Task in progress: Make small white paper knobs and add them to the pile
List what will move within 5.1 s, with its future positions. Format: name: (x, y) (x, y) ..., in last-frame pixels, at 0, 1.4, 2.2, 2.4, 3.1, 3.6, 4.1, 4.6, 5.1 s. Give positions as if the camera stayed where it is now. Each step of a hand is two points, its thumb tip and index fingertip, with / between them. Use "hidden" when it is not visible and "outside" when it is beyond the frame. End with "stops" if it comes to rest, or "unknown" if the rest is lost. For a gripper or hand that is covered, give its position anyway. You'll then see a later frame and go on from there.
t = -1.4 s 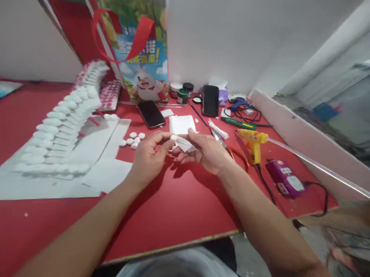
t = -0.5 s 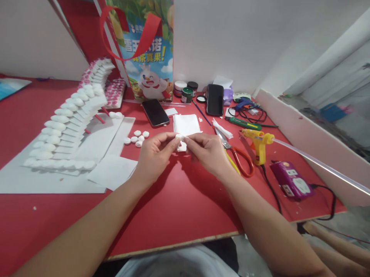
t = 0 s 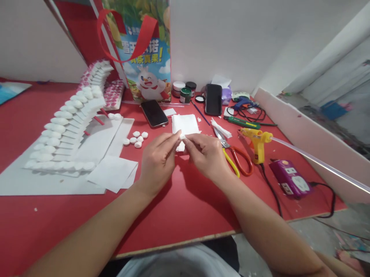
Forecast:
left hand: (178, 141)/(185, 135) (182, 139)/(180, 139) (185, 139)/(180, 137) (182, 138)/(177, 137) (179, 139)/(175, 137) (181, 140)/(183, 136) stops
right hand: (184, 139)/(181, 149) (187, 129)/(178, 139) (184, 139)/(182, 148) (182, 139)/(176, 145) (180, 141)/(175, 149) (182, 140)/(180, 148) (184, 138)/(184, 146) (184, 130)/(181, 138) (182, 137)/(181, 140)

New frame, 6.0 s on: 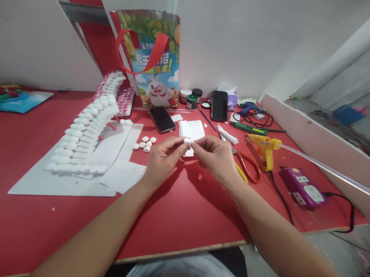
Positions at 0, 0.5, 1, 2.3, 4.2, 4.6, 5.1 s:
yellow hot glue gun: (265, 145) (265, 145) (265, 145) (265, 145) (267, 145) (268, 142) (223, 148)
left hand: (189, 145)/(192, 141) (187, 146)/(192, 140) (190, 150)/(193, 144) (192, 146)/(190, 144) (192, 149)/(190, 148) (192, 148)/(189, 146) (187, 143)/(184, 142)
right hand: (190, 144)/(193, 150) (189, 143)/(190, 149) (191, 149)/(191, 154) (190, 145)/(192, 150) (253, 148)/(257, 155) (250, 143)/(253, 147) (212, 155)/(209, 167)

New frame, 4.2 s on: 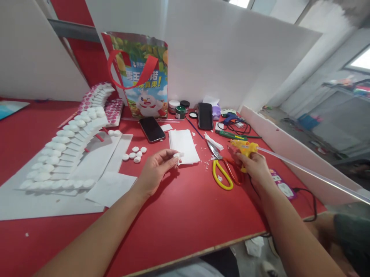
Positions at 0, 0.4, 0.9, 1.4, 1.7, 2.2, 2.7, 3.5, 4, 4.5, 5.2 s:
white tissue paper knob: (178, 156) (177, 155) (172, 150) (172, 151) (172, 151) (173, 151) (174, 151) (175, 153) (174, 153) (176, 154) (174, 151)
yellow hot glue gun: (245, 149) (245, 147) (208, 154) (203, 158) (203, 158) (203, 158) (204, 158) (239, 146) (242, 148) (242, 149) (244, 151)
left hand: (182, 157)/(179, 155) (181, 155)/(179, 154) (176, 151)/(173, 150) (177, 151)/(174, 150) (178, 152)/(174, 150) (177, 151)/(174, 150) (177, 151)/(173, 151) (177, 152)/(174, 152) (178, 153)/(175, 153) (179, 154)/(176, 154) (176, 152)/(174, 152)
right hand: (235, 152)/(239, 159) (231, 149)/(234, 152) (200, 161)/(197, 172) (197, 165)/(199, 179) (196, 165)/(200, 180) (196, 165)/(202, 179) (197, 164)/(204, 180) (231, 148)/(232, 155) (233, 153)/(240, 160) unknown

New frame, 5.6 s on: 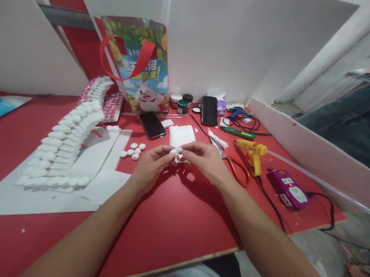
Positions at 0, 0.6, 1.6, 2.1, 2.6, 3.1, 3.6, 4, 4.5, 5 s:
left hand: (178, 153)/(177, 151) (179, 152)/(177, 152) (178, 155)/(171, 156) (179, 155)/(171, 155) (179, 155)/(171, 156) (178, 156)/(171, 156) (179, 156)/(171, 155) (178, 155)/(171, 155) (178, 155)/(171, 156) (178, 153)/(171, 153)
right hand: (179, 152)/(179, 151) (181, 152)/(179, 153) (181, 159)/(175, 160) (180, 160)/(172, 158) (179, 160)/(171, 158) (179, 160)/(172, 159) (180, 160)/(171, 158) (179, 160)/(171, 158) (179, 160)/(171, 157) (179, 158)/(171, 154)

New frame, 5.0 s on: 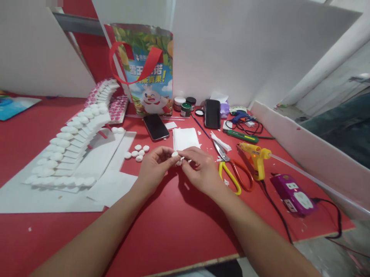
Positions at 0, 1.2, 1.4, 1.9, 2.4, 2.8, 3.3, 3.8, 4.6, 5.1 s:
yellow hot glue gun: (257, 154) (257, 154) (257, 154) (257, 154) (257, 154) (257, 154) (255, 155) (224, 160) (210, 165) (209, 165)
right hand: (183, 160)/(175, 156) (188, 154)/(180, 153) (186, 154)/(180, 154) (183, 158)/(182, 162) (182, 157)/(184, 159) (233, 171)/(238, 180) (246, 160)/(253, 170) (216, 166)/(214, 176) (204, 171)/(213, 191) (203, 172)/(213, 192)

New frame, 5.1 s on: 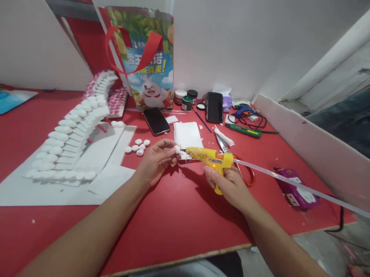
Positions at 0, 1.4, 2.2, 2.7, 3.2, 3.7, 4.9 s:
yellow hot glue gun: (212, 158) (256, 142) stops
right hand: (205, 166)/(215, 186) (245, 143)/(244, 147) (248, 172)/(243, 159) (186, 150)/(179, 145) (192, 153)/(181, 150) (195, 155)/(180, 154) (187, 152)/(179, 149)

